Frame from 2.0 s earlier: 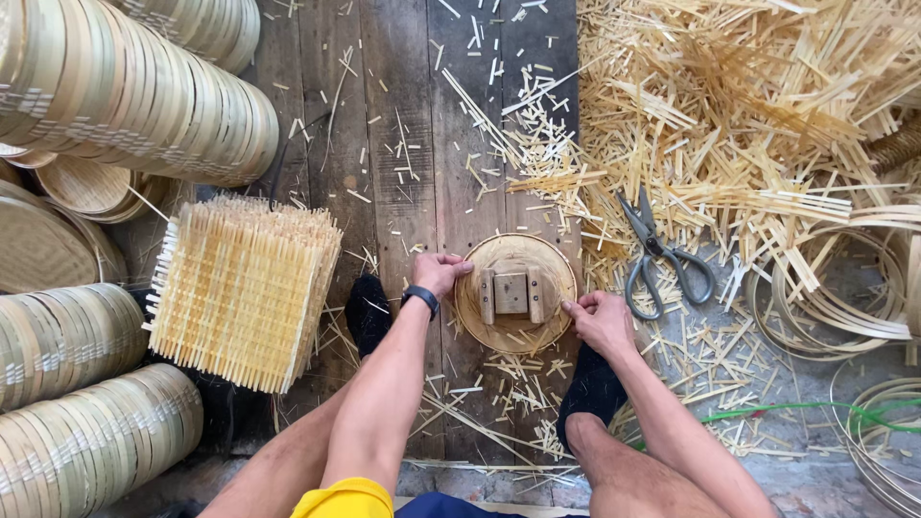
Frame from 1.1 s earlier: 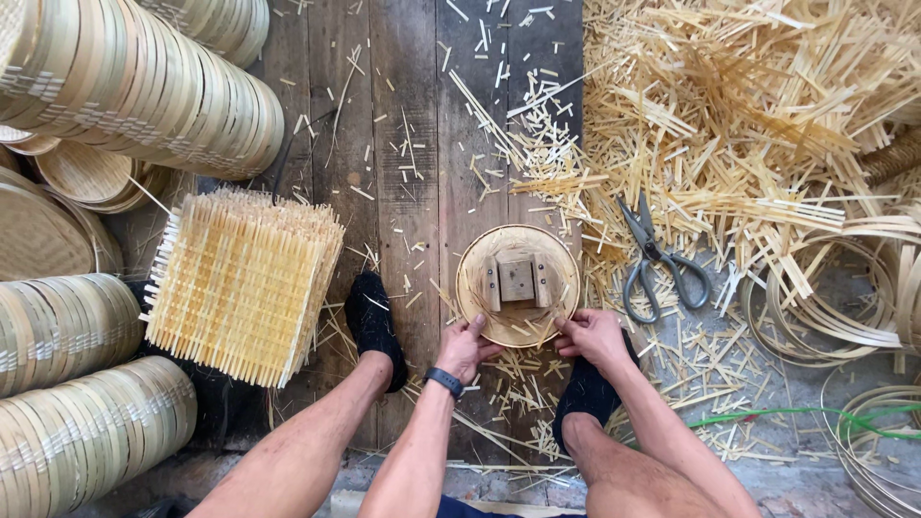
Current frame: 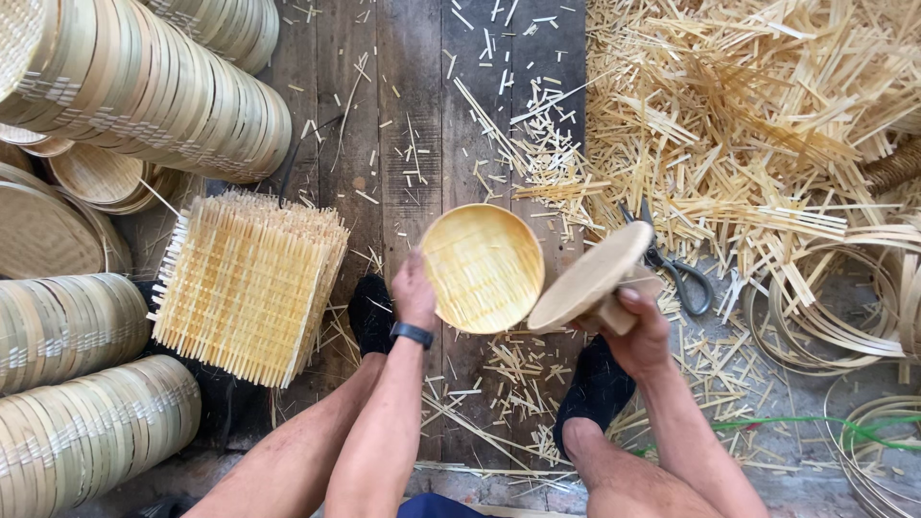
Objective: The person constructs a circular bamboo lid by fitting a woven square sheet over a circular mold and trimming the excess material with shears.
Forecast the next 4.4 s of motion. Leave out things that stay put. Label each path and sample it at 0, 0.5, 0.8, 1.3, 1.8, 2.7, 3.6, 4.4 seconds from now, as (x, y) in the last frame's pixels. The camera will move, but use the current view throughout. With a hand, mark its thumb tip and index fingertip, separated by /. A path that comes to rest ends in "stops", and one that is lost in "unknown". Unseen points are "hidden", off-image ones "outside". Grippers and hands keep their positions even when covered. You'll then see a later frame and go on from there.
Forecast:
round woven bamboo lid: (479, 268) (456, 155) outside outside hidden hidden hidden hidden
round wooden mold with handle: (593, 278) (636, 301) (583, 301) (510, 271) (517, 264) hidden hidden hidden
woven bamboo sheet: (243, 292) (243, 292) (243, 292) (243, 292) (215, 283) (511, 275) (515, 265) (527, 263)
thin bamboo hoop: hidden hidden hidden hidden hidden hidden outside (823, 418)
left hand: (421, 254)/(436, 253) (437, 213)/(446, 208) (545, 266)/(550, 287) (373, 257)/(352, 231) (268, 275)/(258, 252) (449, 277)/(441, 264) (460, 272)/(420, 244) (744, 460)/(783, 429)
right hand: (621, 299)/(596, 265) (664, 320)/(646, 294) (616, 316)/(597, 286) (556, 304)/(548, 298) (579, 305)/(572, 302) (569, 284)/(577, 275) outside (904, 450)/(872, 407)

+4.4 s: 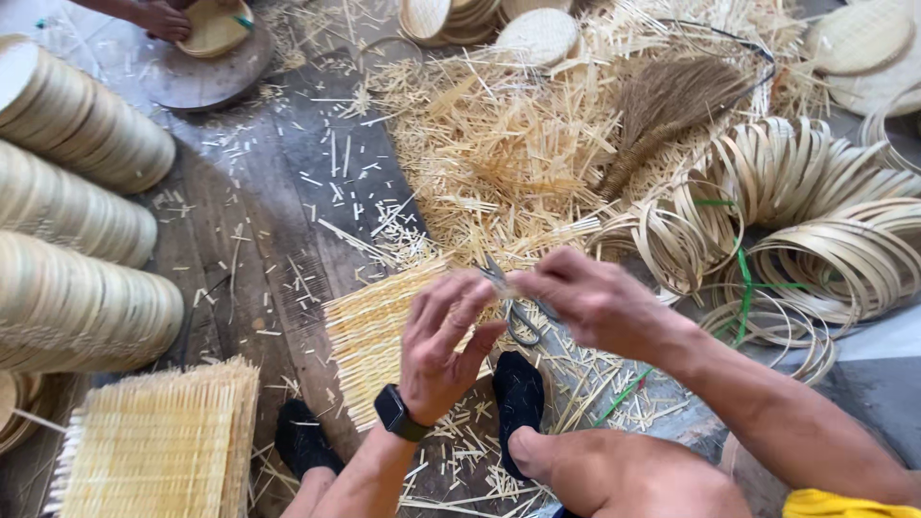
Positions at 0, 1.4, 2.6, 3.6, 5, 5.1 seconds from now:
thin bamboo hoop: (507, 288) (380, 358) (359, 326) (391, 345) stops
left hand: (496, 329)/(482, 292) (297, 324)/(312, 344) (278, 349)/(300, 355) (344, 365)/(336, 360) stops
right hand: (548, 290)/(520, 274) (424, 279)/(430, 309) (432, 284)/(420, 311) (436, 321)/(440, 313) stops

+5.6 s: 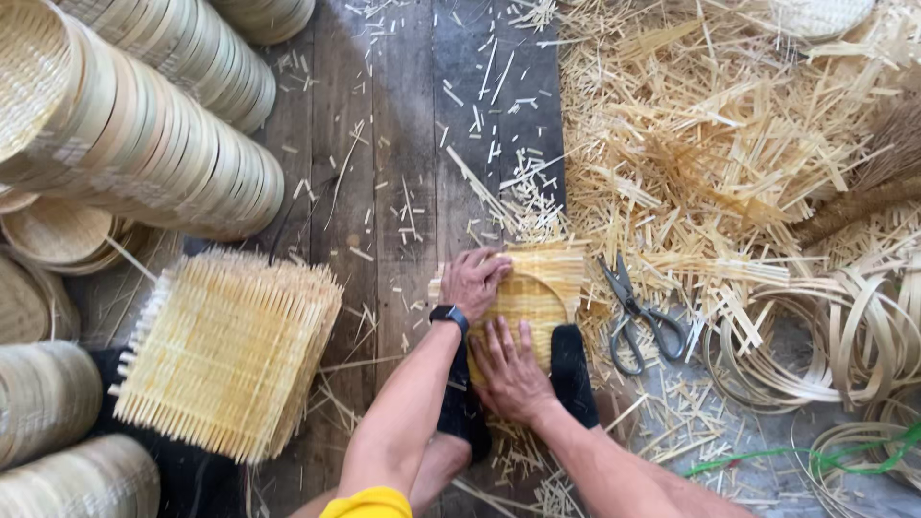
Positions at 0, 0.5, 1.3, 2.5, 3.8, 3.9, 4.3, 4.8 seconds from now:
round wooden mold with handle: hidden hidden hidden hidden (510, 321) (513, 323) (518, 333) (519, 340)
woven bamboo sheet: (518, 305) (516, 306) (510, 317) (502, 323) (514, 324) (517, 325) (522, 334) (523, 341)
gray metal shears: (633, 309) (633, 309) (633, 309) (633, 309) (626, 344) (627, 358) (625, 355) (585, 326)
left hand: (507, 273)/(506, 265) (505, 267)/(503, 264) (505, 253)/(497, 264) (469, 258)/(468, 274) (537, 346)/(491, 287) (535, 343)/(502, 282) (536, 363)/(523, 297) (546, 358)/(510, 304)
right hand: (475, 385)/(475, 335) (473, 375)/(470, 334) (518, 253)/(515, 267) (544, 260)/(548, 261) (616, 380)/(631, 372) (615, 385)/(638, 387) (616, 373)/(638, 355) (607, 336)/(617, 327)

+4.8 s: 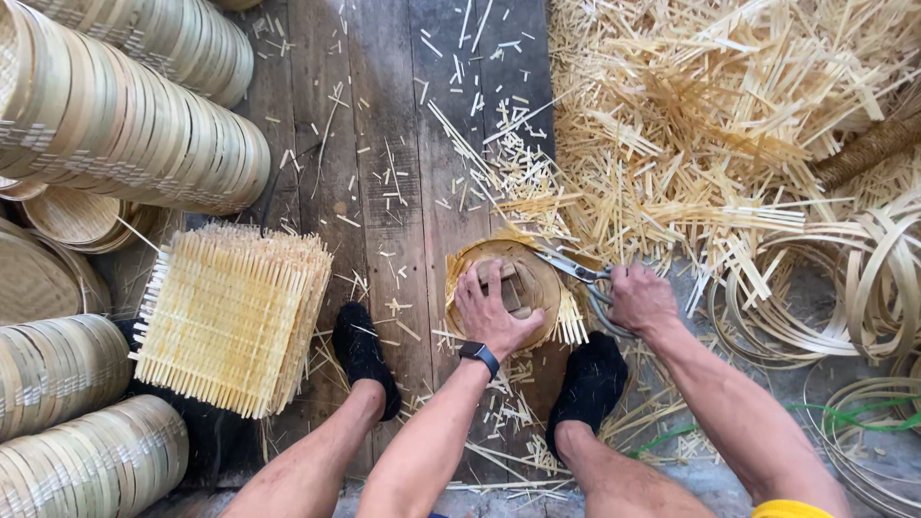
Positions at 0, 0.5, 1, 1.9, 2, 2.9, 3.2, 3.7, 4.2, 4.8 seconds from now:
left hand: (537, 312)/(497, 257) (533, 326)/(518, 264) (541, 281)/(486, 262) (545, 316)/(524, 262) (548, 319)/(532, 262) (548, 295)/(475, 262) (546, 317)/(504, 254) (530, 334)/(521, 260) (525, 335)/(526, 265) (535, 316)/(521, 265)
right hand: (611, 287)/(624, 278) (616, 278)/(631, 269) (605, 283)/(632, 270) (613, 271)/(630, 262) (599, 275)/(625, 257) (600, 285)/(627, 262) (615, 269)/(627, 266) (610, 271)/(623, 266) (608, 267)/(621, 264) (617, 270)/(626, 265)

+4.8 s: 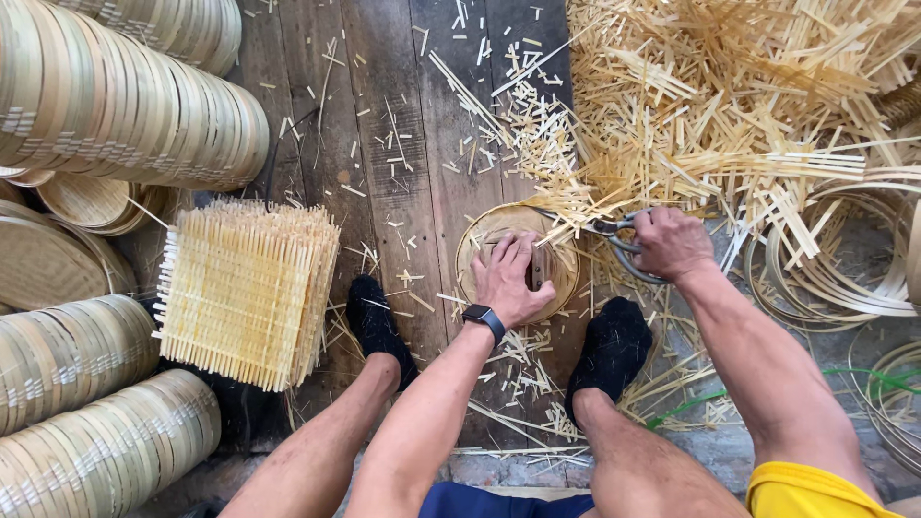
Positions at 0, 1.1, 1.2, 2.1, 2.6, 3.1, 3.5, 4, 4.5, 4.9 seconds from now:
round wooden mold with handle: (518, 263) (514, 267) (511, 257) (526, 272) (531, 272) (536, 284) (533, 288) stops
woven bamboo sheet: (518, 265) (514, 269) (511, 258) (526, 272) (531, 273) (536, 283) (535, 287) stops
thin bamboo hoop: (518, 265) (514, 269) (511, 258) (526, 272) (531, 273) (536, 283) (535, 287) stops
gray metal shears: (606, 229) (653, 219) (675, 205) (635, 252) (651, 232) (660, 235) stops
left hand: (547, 286)/(531, 232) (533, 308)/(547, 260) (539, 264)/(506, 228) (550, 313)/(509, 236) (550, 295)/(514, 240) (545, 225)/(533, 220) (546, 226)/(535, 223) (480, 268)/(475, 261) (480, 268)/(473, 263) (477, 307)/(476, 312)
right hand: (638, 232)/(649, 226) (643, 230)/(657, 233) (649, 226)/(662, 245) (639, 279)/(673, 262) (655, 254)/(680, 261) (580, 256)/(591, 247) (579, 258)/(590, 256) (585, 283)/(593, 278) stops

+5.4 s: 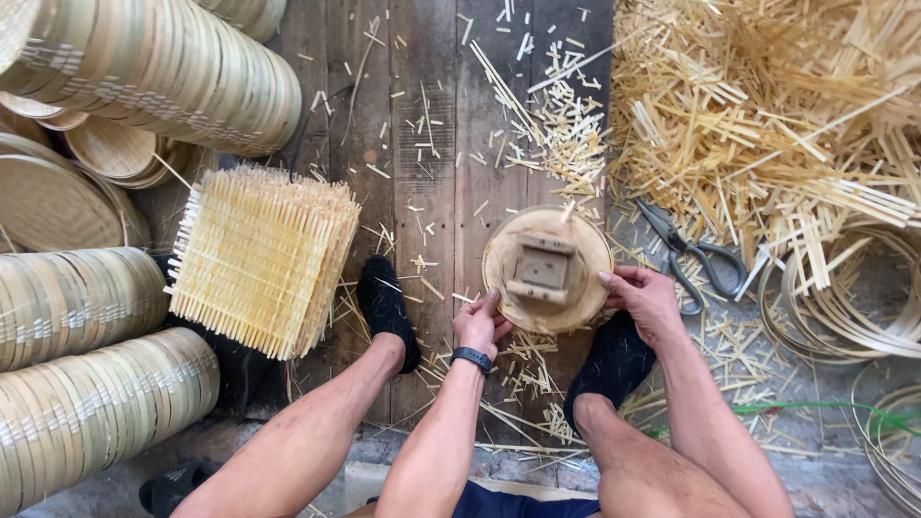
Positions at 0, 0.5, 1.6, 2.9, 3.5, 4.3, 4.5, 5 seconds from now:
round wooden mold with handle: (545, 268) (545, 260) (577, 230) (617, 298) (537, 261) (531, 243) (530, 240) hidden
woven bamboo sheet: (547, 269) (549, 259) (576, 209) (380, 83) (364, 78) stops
thin bamboo hoop: (547, 269) (549, 259) (576, 209) (380, 83) (364, 78) stops
woven bamboo sheet: (258, 265) (258, 265) (258, 265) (258, 265) (258, 265) (258, 250) (232, 249) (525, 250)
left hand: (493, 290)/(493, 298) (529, 315)/(526, 317) (549, 217)/(539, 203) (393, 125)/(402, 128) (489, 237)/(500, 237) (295, 256)/(283, 233) (260, 235)/(250, 208) (534, 359)/(554, 317)
right hand: (605, 276)/(607, 273) (594, 290)/(600, 292) (558, 261)/(599, 239) (626, 323)/(645, 286) (595, 257)/(567, 247) (600, 282)/(588, 277) (600, 278)/(590, 271) (585, 266)/(592, 254)

